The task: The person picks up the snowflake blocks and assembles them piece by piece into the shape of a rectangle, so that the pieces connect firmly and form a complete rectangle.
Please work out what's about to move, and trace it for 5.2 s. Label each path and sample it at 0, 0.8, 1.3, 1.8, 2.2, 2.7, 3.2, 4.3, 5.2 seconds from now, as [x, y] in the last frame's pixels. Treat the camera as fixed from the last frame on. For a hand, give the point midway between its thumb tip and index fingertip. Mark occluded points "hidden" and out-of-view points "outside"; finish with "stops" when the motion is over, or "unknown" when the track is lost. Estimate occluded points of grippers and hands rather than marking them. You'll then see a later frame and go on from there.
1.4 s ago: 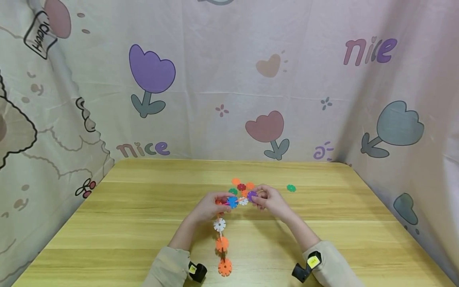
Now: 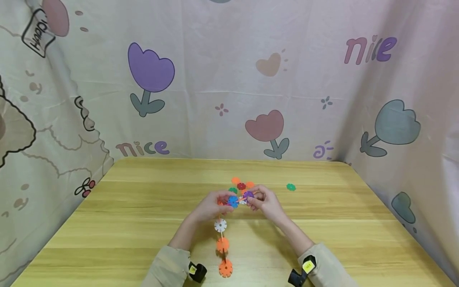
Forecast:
multicolored snowflake block chain: [220, 226] [221, 230] [220, 232] [217, 231] [217, 231] [216, 231] [218, 232] [224, 233] [232, 236]
purple snowflake block: [248, 196] [239, 199] [236, 199] [232, 197] stops
white snowflake block: [243, 201] [243, 201] [243, 201] [243, 201] [242, 200] [241, 200] [246, 200] [253, 205] [244, 200]
left hand: [232, 205] [234, 202] [230, 200] [226, 199] [225, 199] [225, 199] [225, 200] [226, 202] [229, 201]

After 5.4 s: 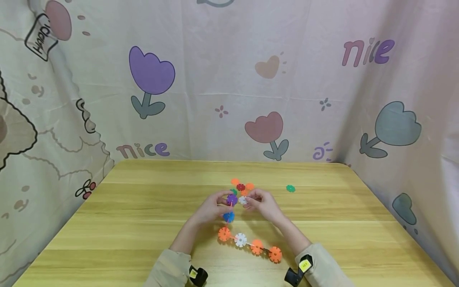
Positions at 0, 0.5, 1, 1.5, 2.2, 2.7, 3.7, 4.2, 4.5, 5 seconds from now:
right hand: [241, 202] [237, 204] [236, 203] [234, 204] [231, 204] [231, 205] [254, 194] [249, 200] [252, 201] [251, 206]

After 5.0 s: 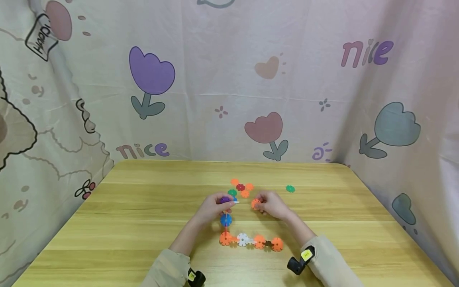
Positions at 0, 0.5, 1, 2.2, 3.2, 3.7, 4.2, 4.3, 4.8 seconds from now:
orange snowflake block: [256, 204] [248, 200] [245, 201] [240, 201] stops
right hand: [250, 206] [243, 204] [239, 203] [235, 202] stops

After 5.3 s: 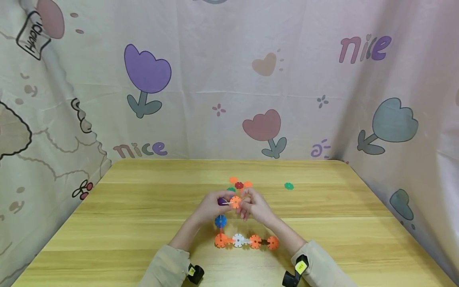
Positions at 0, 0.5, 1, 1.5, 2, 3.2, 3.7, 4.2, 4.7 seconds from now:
green snowflake block: [289, 186] [289, 186] [289, 186] [288, 186] [290, 186] [268, 194] [253, 197] [245, 199] [242, 198]
right hand: [235, 202] [244, 200] [277, 188] [287, 183] [287, 187] [263, 195] [249, 197] [243, 199] [240, 200]

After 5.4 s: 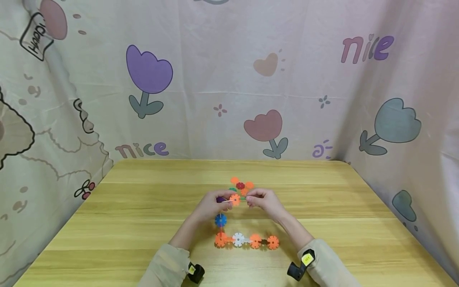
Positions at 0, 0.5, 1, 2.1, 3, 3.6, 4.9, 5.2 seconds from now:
multicolored snowflake block chain: [229, 239] [228, 239] [226, 238] [227, 238] [224, 241] [224, 241] [225, 248] [225, 247]
orange snowflake block: [235, 200] [234, 200] [233, 199] [234, 199] [233, 199] [233, 201] [226, 205] [225, 205]
green snowflake block: [243, 198] [242, 198] [240, 197] [242, 197] [241, 198] [240, 199] [232, 202] [231, 203]
right hand: [241, 200] [240, 200] [238, 200] [238, 200] [237, 201] [235, 202] [250, 190] [251, 184]

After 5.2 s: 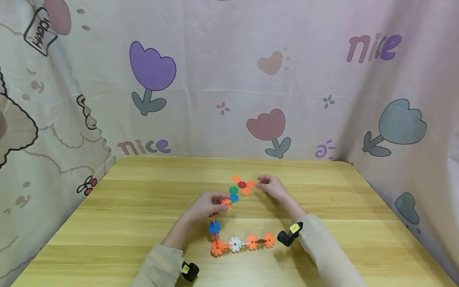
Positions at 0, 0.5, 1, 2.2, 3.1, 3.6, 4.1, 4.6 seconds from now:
orange snowflake block: [251, 184] [251, 184] [252, 186] [259, 198] [246, 197] stops
right hand: [253, 183] [248, 183] [250, 188] [254, 201] [239, 198] stops

